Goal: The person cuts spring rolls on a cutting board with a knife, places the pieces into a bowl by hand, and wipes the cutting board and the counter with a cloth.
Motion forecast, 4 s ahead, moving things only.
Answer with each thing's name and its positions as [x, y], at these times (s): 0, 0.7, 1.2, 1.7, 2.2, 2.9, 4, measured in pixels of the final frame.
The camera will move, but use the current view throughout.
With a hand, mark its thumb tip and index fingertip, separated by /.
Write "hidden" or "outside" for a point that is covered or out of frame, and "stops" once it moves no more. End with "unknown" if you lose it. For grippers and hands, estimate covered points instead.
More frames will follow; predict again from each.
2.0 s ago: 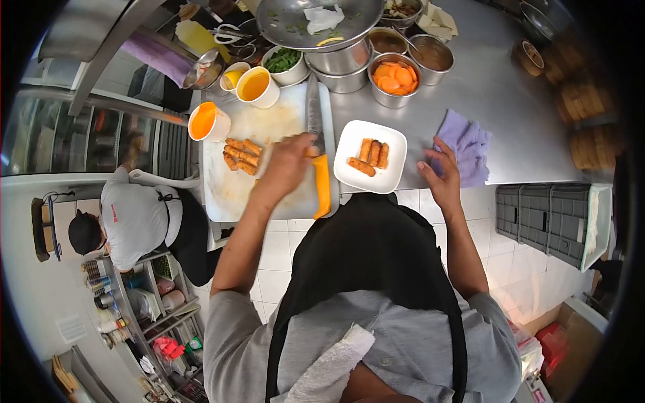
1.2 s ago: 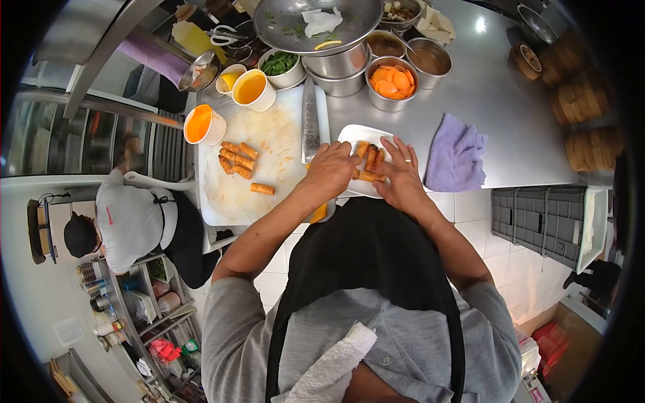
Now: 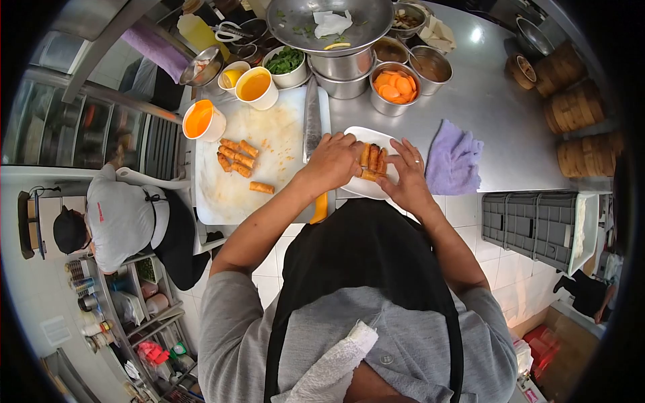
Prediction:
fried spring roll piece: [262, 187] [262, 187] [264, 187] [266, 186] [365, 148] [361, 153] [361, 153]
fried spring roll piece: [249, 148] [249, 148] [249, 148] [249, 148] [249, 148] [252, 153] [370, 155]
left hand: [357, 171]/[361, 150] [348, 164]/[356, 155] [300, 163]/[308, 149] [262, 189]/[273, 178] [367, 150]/[361, 138] [250, 156]/[255, 149] [231, 159]/[236, 148]
right hand: [381, 181]/[386, 161] [394, 178]/[394, 168] [396, 177]/[399, 169] [406, 171]/[409, 164] [388, 175]/[392, 165] [402, 171]/[406, 162] [389, 163]/[390, 153]

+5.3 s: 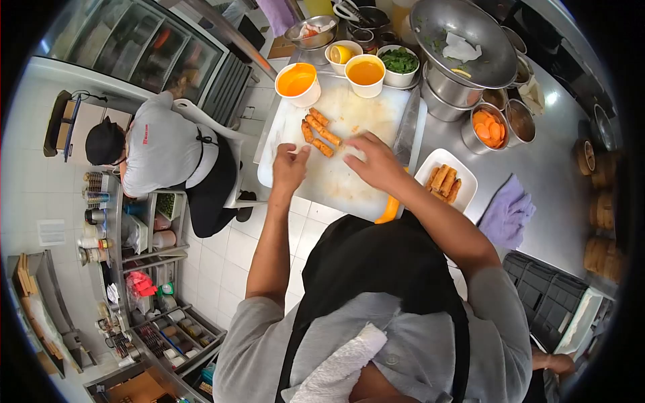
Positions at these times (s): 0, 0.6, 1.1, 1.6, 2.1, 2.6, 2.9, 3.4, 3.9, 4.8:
fried spring roll piece: [331, 137] [459, 184] [455, 185] [455, 185] [455, 185] [455, 185] [455, 185] [455, 185] [455, 185] hidden
fried spring roll piece: [322, 147] [334, 146] [436, 181] [435, 202] [431, 202] [431, 202] [431, 202] [431, 202] [431, 202] hidden
fried spring roll piece: [319, 117] [319, 117] [319, 117] [319, 117] [319, 117] [321, 121] [397, 137] [439, 199] [439, 199] hidden
fried spring roll piece: [313, 124] [313, 124] [313, 124] [313, 124] [313, 124] [313, 124] [313, 124] [313, 124] [319, 127] [446, 196]
left hand: [309, 149]/[297, 148] [340, 147]/[320, 133] [432, 189]/[441, 171] [430, 199]/[442, 200] [320, 109]/[326, 102] [323, 119]/[323, 114] [393, 142]/[399, 136] [422, 171]/[429, 159] [315, 127]/[321, 118] [449, 202]/[459, 195]
right hand: [347, 159]/[349, 142] [457, 192]/[466, 188] [472, 200]/[477, 194] [474, 206]/[479, 197] [479, 206]/[482, 199] [477, 211]/[480, 204] [478, 216]/[482, 209] [476, 217]/[480, 210] [458, 213]/[462, 202] [460, 217]/[466, 207]

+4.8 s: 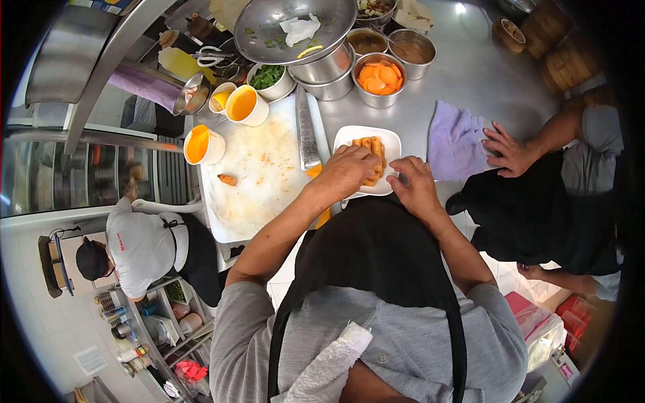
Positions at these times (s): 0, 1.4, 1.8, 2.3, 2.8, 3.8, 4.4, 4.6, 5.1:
white square bowl: [367, 160] [369, 161] [403, 161] [532, 176] [569, 189] hidden hidden hidden hidden
orange-handled knife: [309, 156] [309, 156] [309, 156] [309, 156] [309, 156] [309, 156] [309, 156] [308, 160] [279, 174]
purple cloth: [457, 141] [457, 141] [457, 141] [457, 141] [455, 130] [217, 202] [382, 143] stops
large steel mixing bowl: [295, 26] [295, 26] [295, 26] [295, 26] [295, 26] [290, 25] [476, 190] [467, 233] [405, 246]
fried spring roll piece: [228, 179] [358, 148] hidden hidden hidden hidden hidden hidden hidden
left hand: [371, 173]/[377, 160] [361, 154]/[344, 147] [251, 170]/[244, 165] [394, 136]/[392, 123] [455, 148]/[458, 134] [200, 213]/[199, 201] [334, 192]/[334, 172] [328, 206]/[326, 187] [255, 216]/[253, 183]
right hand: [392, 179]/[392, 167] [390, 177]/[390, 185] [425, 184]/[420, 181] [530, 208]/[525, 205] [549, 221]/[524, 203] [340, 27]/[343, 31] [493, 247]/[488, 242] [470, 276]/[467, 269] [414, 283]/[413, 283]

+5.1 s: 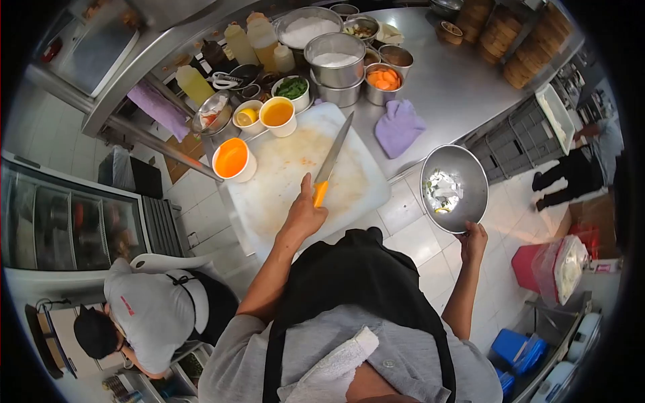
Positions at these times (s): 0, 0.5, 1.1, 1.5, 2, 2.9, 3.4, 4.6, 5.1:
orange-handled knife: [326, 170] [264, 187] [305, 183] [264, 188] [334, 250] [283, 173] [340, 257] [334, 212] [312, 190]
large steel mixing bowl: [453, 188] [397, 242] [385, 243] [389, 246] [394, 242] [387, 257] [374, 253] [384, 247] [407, 255]
left hand: [322, 207]/[309, 178] [252, 225]/[247, 204] [292, 217]/[290, 203] [241, 229]/[241, 204] [312, 272]/[322, 251] [289, 216]/[287, 208] [316, 278]/[326, 260] [316, 229]/[319, 217] [287, 224]/[290, 198]
right hand: [469, 221]/[467, 222] [416, 272]/[414, 275] [407, 271]/[404, 271] [410, 275]/[408, 276] [415, 270]/[413, 273] [404, 288]/[401, 290] [391, 284]/[388, 282] [401, 278]/[399, 278] [418, 288]/[417, 289]

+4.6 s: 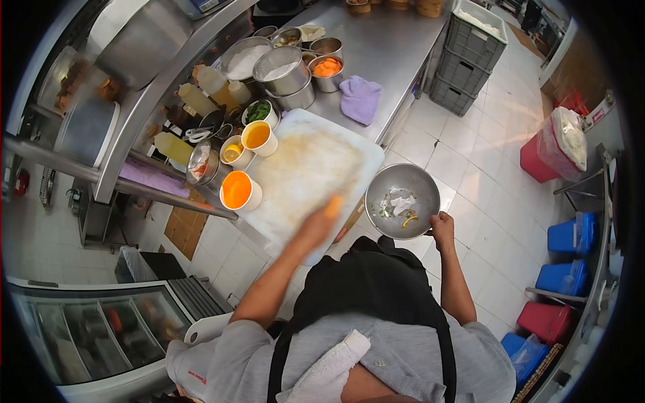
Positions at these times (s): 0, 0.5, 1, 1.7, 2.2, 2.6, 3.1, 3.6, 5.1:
orange-handled knife: [344, 190] [320, 177] [286, 204] [319, 219] [385, 167] [460, 154] [345, 199] [302, 173] [301, 177]
purple cloth: [360, 100] [360, 100] [360, 100] [340, 103] [436, 147] [465, 144] [484, 152] [490, 142] [359, 39]
large steel mixing bowl: [402, 200] [424, 193] [276, 50] [263, 55] stops
left hand: [337, 208]/[334, 199] [311, 212]/[302, 190] [288, 249]/[272, 232] [362, 221]/[337, 222] [428, 195]/[408, 183] [488, 186]/[474, 169] [398, 233]/[375, 225] [351, 164]/[333, 147] [349, 32]/[338, 30]
right hand: [432, 217]/[430, 219] [450, 215]/[450, 217] [302, 49]/[303, 55] [341, 116]/[331, 109] [444, 125]/[427, 130] [474, 117]/[461, 121] [483, 137]/[486, 139] [500, 141]/[499, 134] [473, 97]/[472, 103]

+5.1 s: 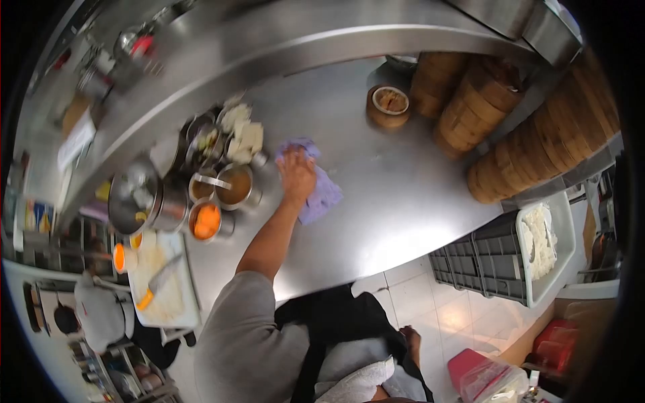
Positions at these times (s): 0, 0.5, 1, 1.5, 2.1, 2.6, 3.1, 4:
purple cloth: [310, 181] [353, 145] [419, 235] [257, 348] [285, 331] [206, 301] [223, 266] hidden
left hand: [311, 160]/[300, 147] [354, 133]/[361, 124] [407, 245]/[416, 232] [255, 360]/[256, 352] [275, 396]/[278, 390] [286, 401]/[289, 400] outside outside
right hand: [410, 325]/[406, 326] [399, 338]/[395, 339] [436, 301]/[431, 302] [361, 337]/[349, 325] [279, 325]/[276, 322] [198, 298]/[198, 291] [197, 266]/[190, 247] [234, 368]/[236, 367]

